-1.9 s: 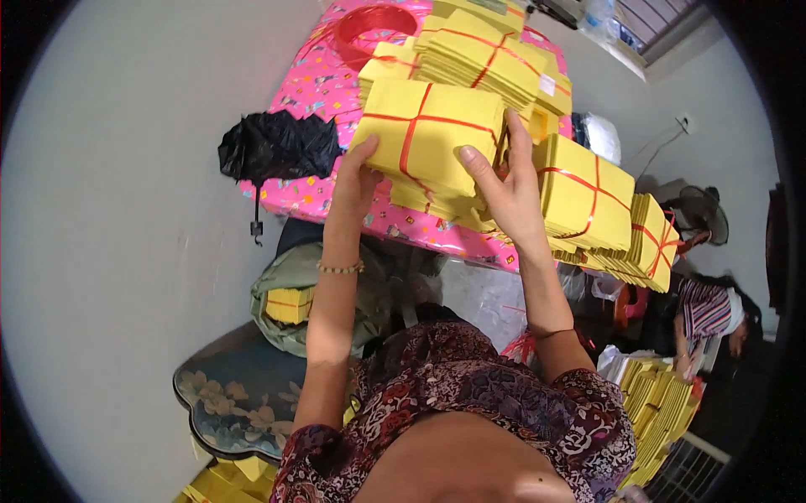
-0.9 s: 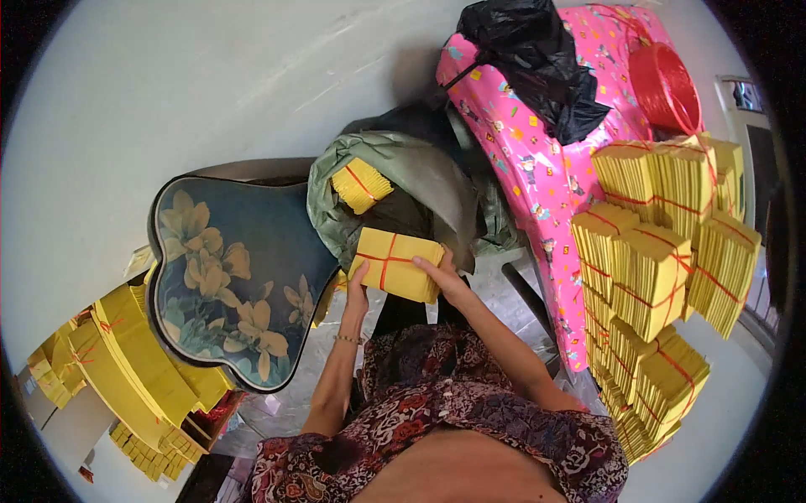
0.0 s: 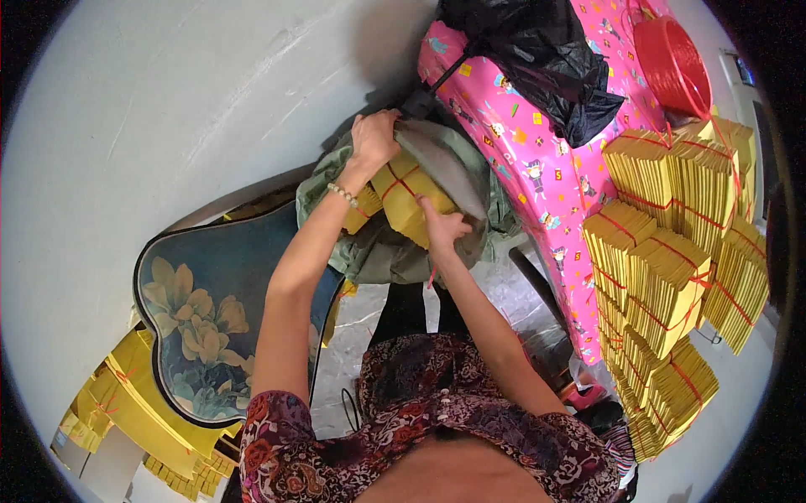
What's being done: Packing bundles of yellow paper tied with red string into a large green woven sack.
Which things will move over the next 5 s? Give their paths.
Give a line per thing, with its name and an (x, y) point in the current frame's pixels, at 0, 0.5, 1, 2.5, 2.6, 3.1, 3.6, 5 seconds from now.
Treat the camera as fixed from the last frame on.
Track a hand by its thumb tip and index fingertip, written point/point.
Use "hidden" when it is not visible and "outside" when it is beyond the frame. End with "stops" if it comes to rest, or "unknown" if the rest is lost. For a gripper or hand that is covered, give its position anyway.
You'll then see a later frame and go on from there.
yellow paper bundle tied with red string: (409, 195) (384, 197) (400, 189) (385, 166) (381, 164) (385, 173) stops
large green woven sack: (393, 204) (383, 198) (399, 195) (399, 203) (397, 204) (397, 204) (416, 195) (390, 202)
left hand: (391, 139)/(398, 119) (436, 183)/(447, 164) (459, 242)/(430, 209) (461, 250)/(458, 238) (460, 252)/(458, 239) (433, 240)/(423, 219) (436, 259)/(429, 230) (757, 264)/(744, 222)
right hand: (417, 200)/(462, 213) (406, 167)/(454, 176) (406, 146)/(437, 151) (411, 164)/(397, 170) (411, 162)/(395, 167) (432, 215)/(435, 190) (471, 210)/(466, 194) (733, 318)/(733, 327)

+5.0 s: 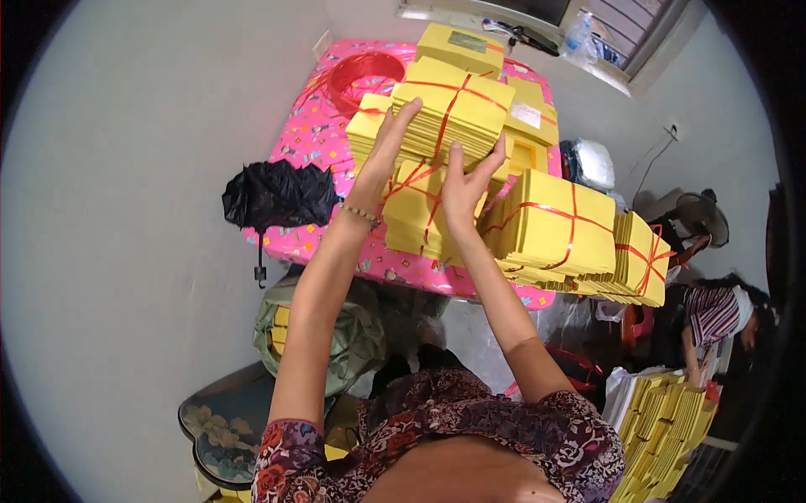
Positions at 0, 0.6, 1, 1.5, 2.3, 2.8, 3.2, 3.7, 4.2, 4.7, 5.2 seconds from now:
yellow paper bundle tied with red string: (451, 107) (291, 283) (328, 367) (348, 325) (342, 328) (367, 304) (324, 325) stops
yellow paper bundle tied with red string: (642, 258) (642, 258) (642, 258) (642, 258) (642, 258) (642, 258) (642, 258) (642, 258) (616, 251) (622, 278) (588, 334)
large green woven sack: (321, 333) (321, 333) (321, 333) (321, 333) (329, 341) (342, 310) (315, 334) stops
left hand: (417, 105)/(414, 104) (261, 306)/(276, 279) (312, 383)/(319, 374) (335, 345)/(345, 340) (394, 355)/(401, 349) (396, 339)/(403, 336) (347, 329)/(350, 325) (486, 213)/(468, 181) (600, 319)/(610, 272) (621, 358)/(643, 318) (582, 417)/(580, 403)
right hand: (456, 144)/(501, 133) (336, 297)/(359, 245) (338, 351)/(366, 335) (361, 311)/(366, 308) (335, 313)/(376, 305) (363, 319)/(379, 297) (353, 336)/(349, 328) (627, 321)/(651, 311) (653, 281)/(638, 268) (653, 311)/(642, 289) (591, 260)/(573, 249)

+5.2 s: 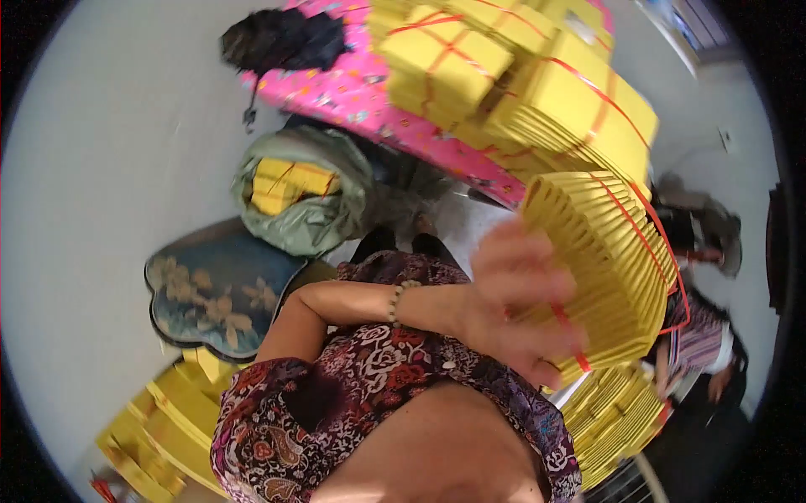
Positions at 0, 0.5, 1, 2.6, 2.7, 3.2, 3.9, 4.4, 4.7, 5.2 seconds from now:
yellow paper bundle tied with red string: (592, 270) (320, 223) (304, 231) (310, 210) (311, 210) (284, 200) stops
large green woven sack: (305, 189) (305, 189) (305, 189) (311, 195) (311, 194) (295, 192) (303, 202) (317, 200) (287, 184) (287, 184)
left hand: (560, 371)/(572, 352) (282, 231)/(287, 201) (283, 229)/(304, 228) (339, 252)/(340, 246) (339, 252)/(340, 247) (321, 244)/(323, 240) (346, 229)/(347, 233) (361, 234)/(361, 235) (325, 210)/(330, 209) (415, 75)/(432, 69)
right hand: (617, 193)/(601, 174) (368, 215)/(375, 188) (328, 220)/(342, 203) (317, 207)/(356, 200) (320, 208)/(360, 200) (299, 193)/(310, 195) (369, 237)/(374, 234) (373, 225)/(375, 226) (319, 219)/(315, 216) (604, 227)/(607, 218)

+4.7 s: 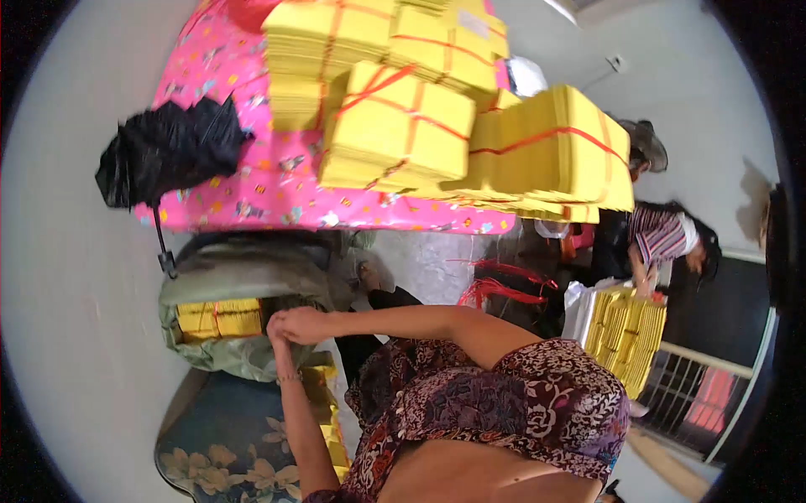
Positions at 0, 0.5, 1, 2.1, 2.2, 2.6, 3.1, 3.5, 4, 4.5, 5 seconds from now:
yellow paper bundle tied with red string: (567, 145) (567, 145) (554, 142) (304, 292) (306, 287) (296, 285) (295, 292) (303, 296) (301, 289) (299, 283) (308, 273)
large green woven sack: (246, 308) (246, 308) (246, 308) (246, 308) (246, 308) (246, 308) (247, 296) (246, 286) (247, 295) (231, 313) (235, 317)
left hand: (285, 308)/(289, 305) (378, 164)/(383, 142) (532, 158)/(487, 116) (278, 312)/(271, 307) (284, 298)/(278, 294) (269, 300)/(281, 297) (285, 292)/(280, 295) (284, 291)/(290, 287) (278, 302)/(288, 293) (325, 296)/(309, 288) (347, 308)/(348, 304)
right hand: (294, 330)/(286, 327) (602, 250)/(602, 240) (618, 164)/(589, 147) (300, 297)/(336, 266) (299, 293)/(341, 266) (321, 286)/(333, 261) (329, 267)/(328, 259) (326, 288)/(332, 255) (322, 322)/(312, 307) (288, 328)/(270, 321) (312, 275)/(286, 271)

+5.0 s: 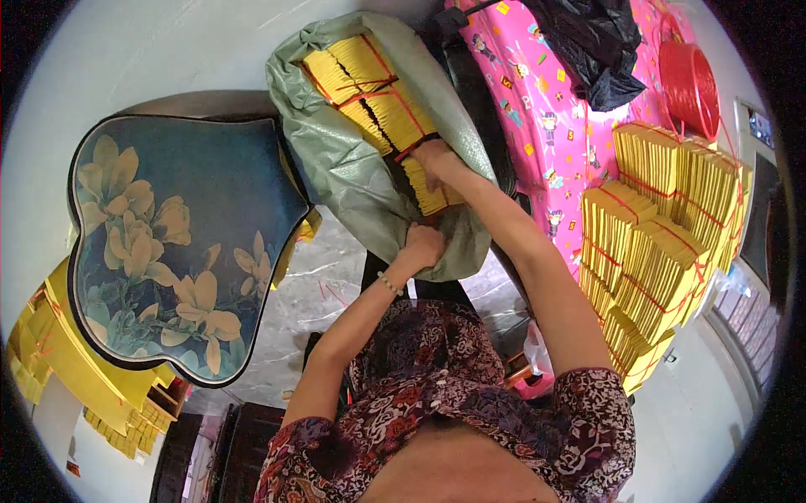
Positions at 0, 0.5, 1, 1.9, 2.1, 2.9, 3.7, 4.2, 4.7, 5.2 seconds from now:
yellow paper bundle tied with red string: (432, 184) (437, 202) (436, 194) (445, 199) hidden hidden hidden hidden hidden hidden
yellow paper bundle tied with red string: (616, 388) (616, 388) (616, 388) (616, 388) (616, 388) (616, 388) (585, 360) (523, 397) (473, 193) (412, 180)
large green woven sack: (380, 145) (378, 145) (381, 139) (383, 145) (401, 139) (412, 153) (412, 153) (412, 153) (372, 135) (381, 156)
left hand: (430, 249)/(430, 246) (430, 237)/(426, 237) (400, 182)/(404, 162) (413, 197)/(410, 187) (414, 204)/(411, 200) (563, 344)/(573, 333) (577, 383)/(586, 351) (532, 384)/(525, 384) (422, 208)/(419, 184) (423, 257)/(403, 239)
right hand: (437, 191)/(416, 156) (438, 201)/(418, 174) (414, 188)/(410, 163) (423, 196)/(415, 184) (420, 192)/(417, 177) (609, 407)/(611, 405) (584, 393)/(585, 373) (530, 416)/(541, 391) (532, 222)/(502, 202) (439, 195)/(467, 156)

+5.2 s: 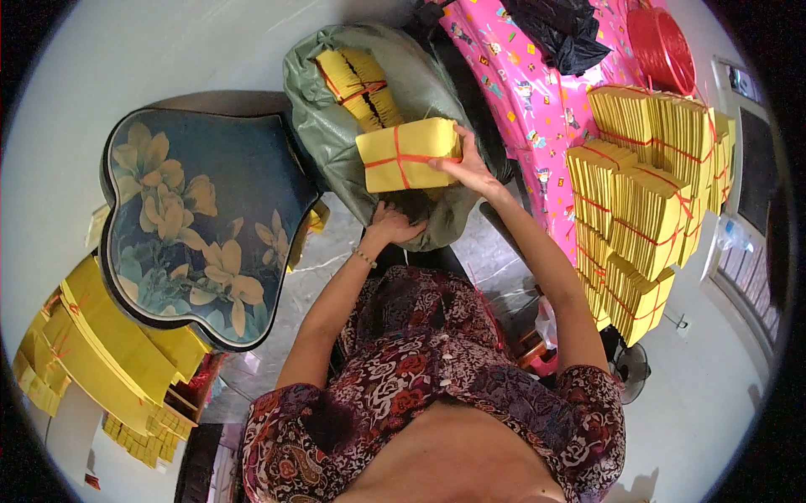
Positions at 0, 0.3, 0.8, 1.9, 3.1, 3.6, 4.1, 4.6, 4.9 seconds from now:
yellow paper bundle tied with red string: (408, 155) (403, 177) (396, 182) (398, 212) (412, 200) (424, 196) stops
yellow paper bundle tied with red string: (636, 299) (636, 299) (636, 299) (636, 299) (636, 299) (636, 299) (636, 299) (632, 278) (630, 297)
large green woven sack: (378, 136) (375, 140) (374, 139) (367, 141) (375, 136) (387, 137) (461, 175) stops
left hand: (425, 227)/(406, 214) (425, 226)/(408, 207) (394, 244)/(389, 230) (398, 257)/(405, 244) (403, 251)/(408, 236) (403, 249)/(406, 224) (550, 214)/(555, 196) (623, 280)/(622, 246) (611, 315)/(624, 267)
right hand: (432, 163)/(456, 130) (422, 182)/(446, 144) (399, 203)/(426, 151) (402, 213)/(380, 201) (412, 186)/(416, 176) (428, 190)/(422, 176) (622, 306)/(627, 300) (633, 308)/(622, 283) (624, 329)/(619, 305)

